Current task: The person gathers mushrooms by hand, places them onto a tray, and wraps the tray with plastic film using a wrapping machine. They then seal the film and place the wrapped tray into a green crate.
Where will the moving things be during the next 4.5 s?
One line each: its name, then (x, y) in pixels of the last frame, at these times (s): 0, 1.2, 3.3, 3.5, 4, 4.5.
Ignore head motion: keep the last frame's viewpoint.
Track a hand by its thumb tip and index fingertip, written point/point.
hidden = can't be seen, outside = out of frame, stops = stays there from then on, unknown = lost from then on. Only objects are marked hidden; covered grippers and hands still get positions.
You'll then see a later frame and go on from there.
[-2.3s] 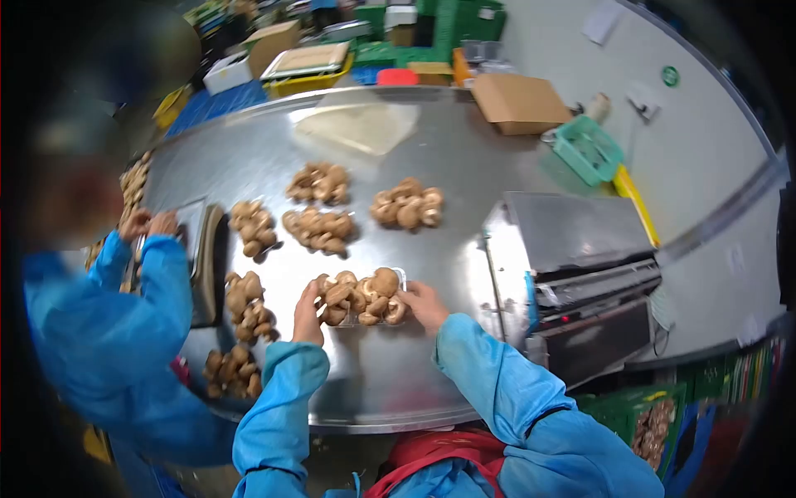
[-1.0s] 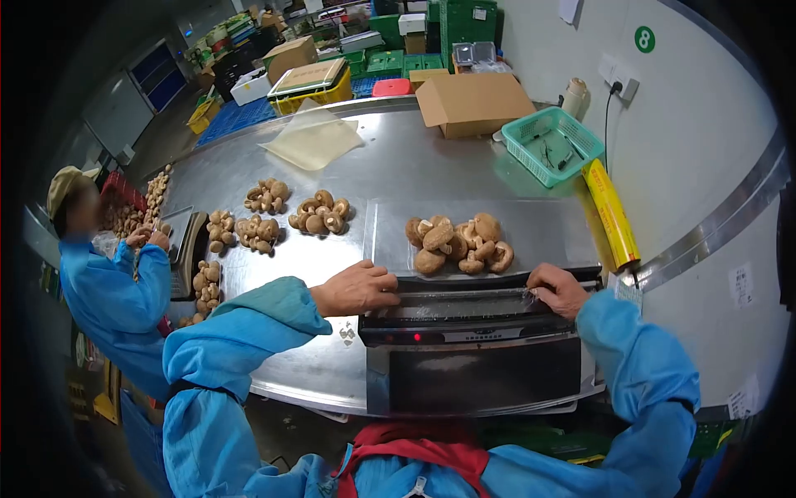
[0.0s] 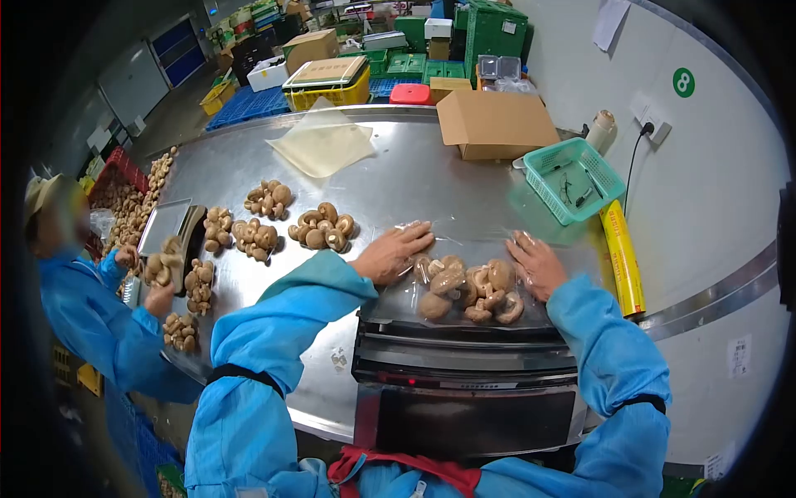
clear tray of brown mushrooms: (468, 289) (444, 423) outside outside outside hidden
clear plastic wrapping film: (465, 259) (449, 408) hidden hidden hidden (466, 355)
left hand: (414, 258)/(432, 237) (380, 406)/(378, 412) outside outside outside unknown
right hand: (521, 267)/(509, 246) (519, 426)/(508, 434) unknown

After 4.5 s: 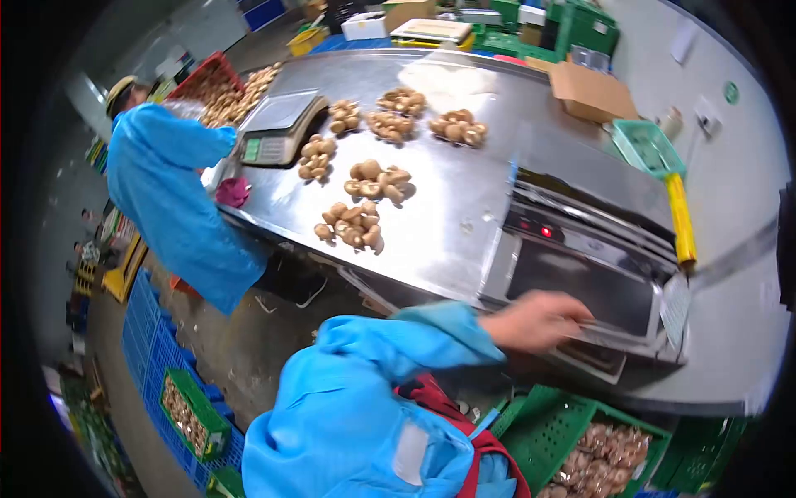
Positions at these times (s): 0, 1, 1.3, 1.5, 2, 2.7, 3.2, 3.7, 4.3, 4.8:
clear tray of brown mushrooms: (350, 225) (351, 217) (353, 213) (376, 185) (573, 148) (603, 158) (615, 158) (591, 170) stops
clear plastic wrapping film: (591, 222) (591, 222) (591, 222) (591, 222) (591, 222) (591, 222) (591, 222) (591, 222) (593, 217) (600, 202)

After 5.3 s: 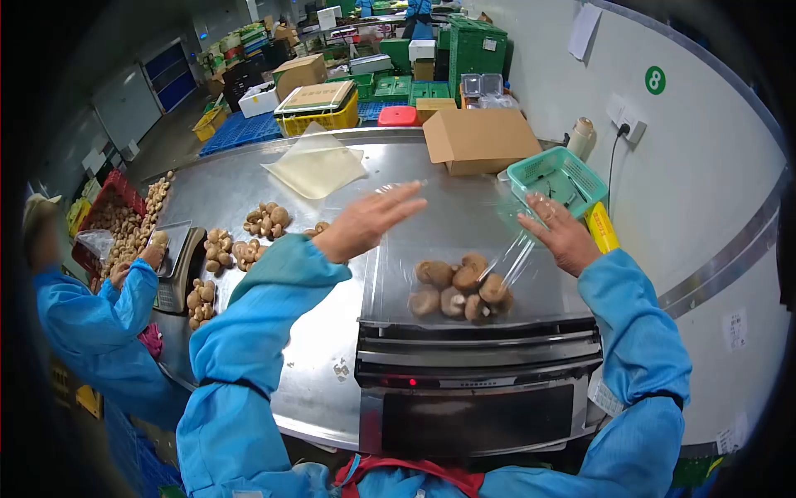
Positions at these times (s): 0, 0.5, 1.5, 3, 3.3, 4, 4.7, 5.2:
clear tray of brown mushrooms: (460, 289) (460, 289) (449, 427) outside outside outside outside outside
clear plastic wrapping film: (463, 237) (458, 258) (480, 345) stops
left hand: (385, 219)/(420, 202) (398, 250)/(428, 231) (398, 411)/(409, 416) outside outside outside outside outside
right hand: (548, 232)/(530, 214) (505, 261)/(500, 236) (513, 408)/(499, 416) outside outside outside unknown

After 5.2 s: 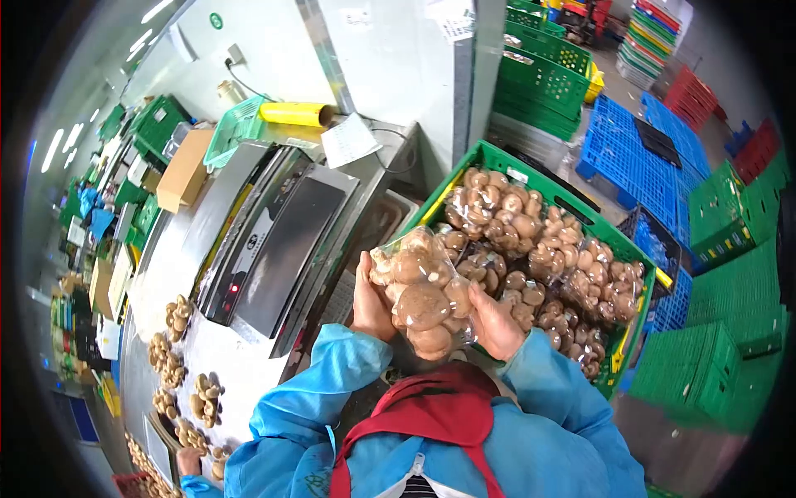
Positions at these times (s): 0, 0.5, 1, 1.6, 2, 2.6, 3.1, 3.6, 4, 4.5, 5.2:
clear tray of brown mushrooms: (420, 294) (457, 259) (438, 243) (442, 259) hidden hidden hidden hidden hidden hidden hidden
clear tray of brown mushrooms: (206, 400) (206, 400) (206, 400) (206, 400) (206, 399) (210, 394) (172, 275) (191, 229) stops
clear plastic wrapping film: (245, 224) (245, 224) (245, 224) (245, 224) (245, 224) (245, 224) (245, 224) (245, 224) (241, 250) (171, 217) (221, 234)
left hand: (365, 252)/(408, 246) (414, 216)/(433, 224) (329, 287)/(344, 285) (298, 366)/(305, 361) (191, 419)/(194, 423) (184, 411)/(192, 408) (141, 297)/(150, 291) (173, 282)/(166, 273) (200, 287)/(203, 272) (110, 269)/(113, 267) (190, 258)/(185, 239)
right hand: (473, 285)/(443, 281) (483, 241)/(472, 243) (462, 242)/(458, 240) (463, 242)/(459, 253) (279, 343)/(279, 336) (205, 380)/(202, 363) (175, 255)/(176, 237) (233, 177)/(218, 175) (237, 204)/(234, 204) (174, 138)/(172, 139) (225, 197)/(207, 200)

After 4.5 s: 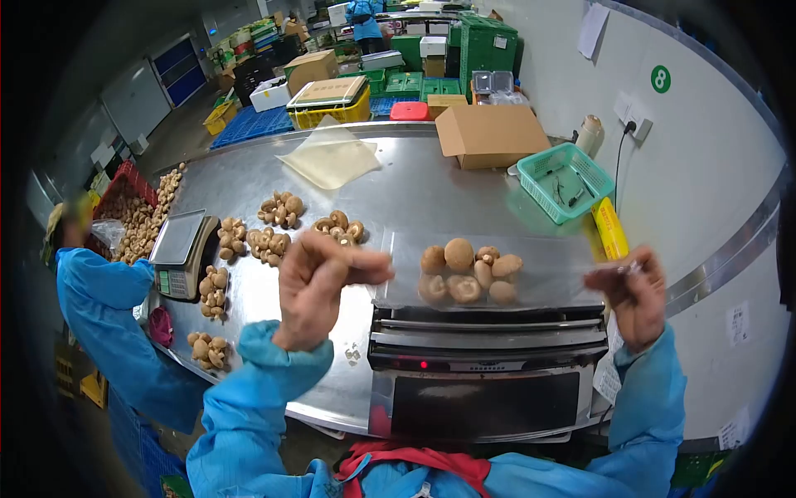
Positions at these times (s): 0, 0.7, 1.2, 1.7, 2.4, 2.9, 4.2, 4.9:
clear tray of brown mushrooms: (469, 273) (468, 276) (466, 384) (444, 405) (442, 446) (455, 467) outside outside
clear plastic wrapping film: (485, 276) (467, 269) (489, 332) stops
left hand: (337, 257)/(345, 261) (425, 268)/(444, 246) (417, 359)/(428, 368) (392, 391)/(400, 387) (383, 392)/(374, 390) (438, 457)/(453, 434) outside outside
right hand: (626, 267)/(625, 266) (521, 277)/(507, 251) (519, 360)/(509, 368) (515, 387)/(510, 396) (512, 452)/(500, 455) (481, 460)/(477, 458) outside outside

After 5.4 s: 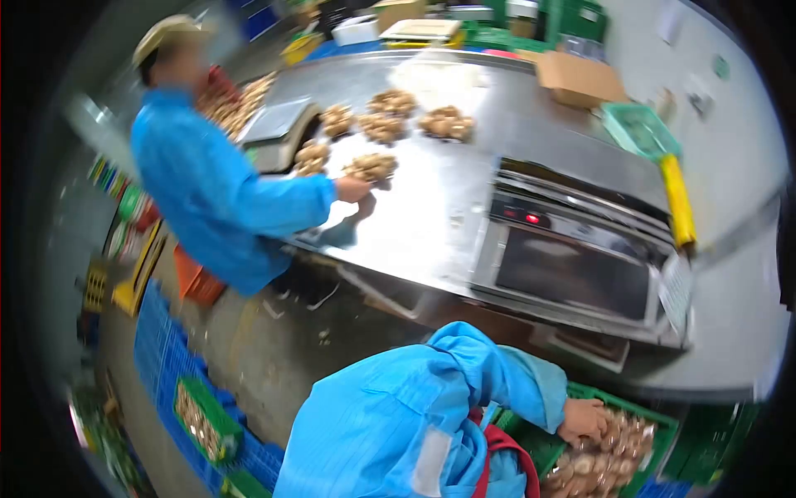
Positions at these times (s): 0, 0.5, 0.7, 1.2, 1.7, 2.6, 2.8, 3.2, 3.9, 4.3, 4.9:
clear tray of brown mushrooms: hidden (364, 170) (364, 170) (370, 176) (456, 129) (568, 163) (568, 163) (568, 163) (568, 163) (579, 177) (551, 260)
clear plastic wrapping film: (578, 205) (578, 205) (578, 205) (578, 205) (578, 205) (568, 204) (572, 209) (587, 192) (569, 147) (578, 184) (583, 205)
left hand: (572, 445)/(592, 441) (332, 189)/(328, 182) (335, 173)/(331, 176) (347, 171)/(351, 178) (421, 100)/(429, 107) (507, 160)/(523, 154) (515, 175)/(536, 176) (530, 145)/(533, 150) (546, 128)/(555, 118) (553, 138)/(559, 146) (509, 225)/(516, 231)
right hand: (564, 477)/(560, 465) (581, 359)/(591, 358) (430, 209)/(438, 206) (376, 167)/(389, 158) (475, 129)/(497, 127) (648, 218)/(634, 200) (630, 215)/(625, 205) (652, 197)/(653, 198) (611, 153)/(606, 135) (621, 165)/(611, 168) (616, 256)/(606, 257)

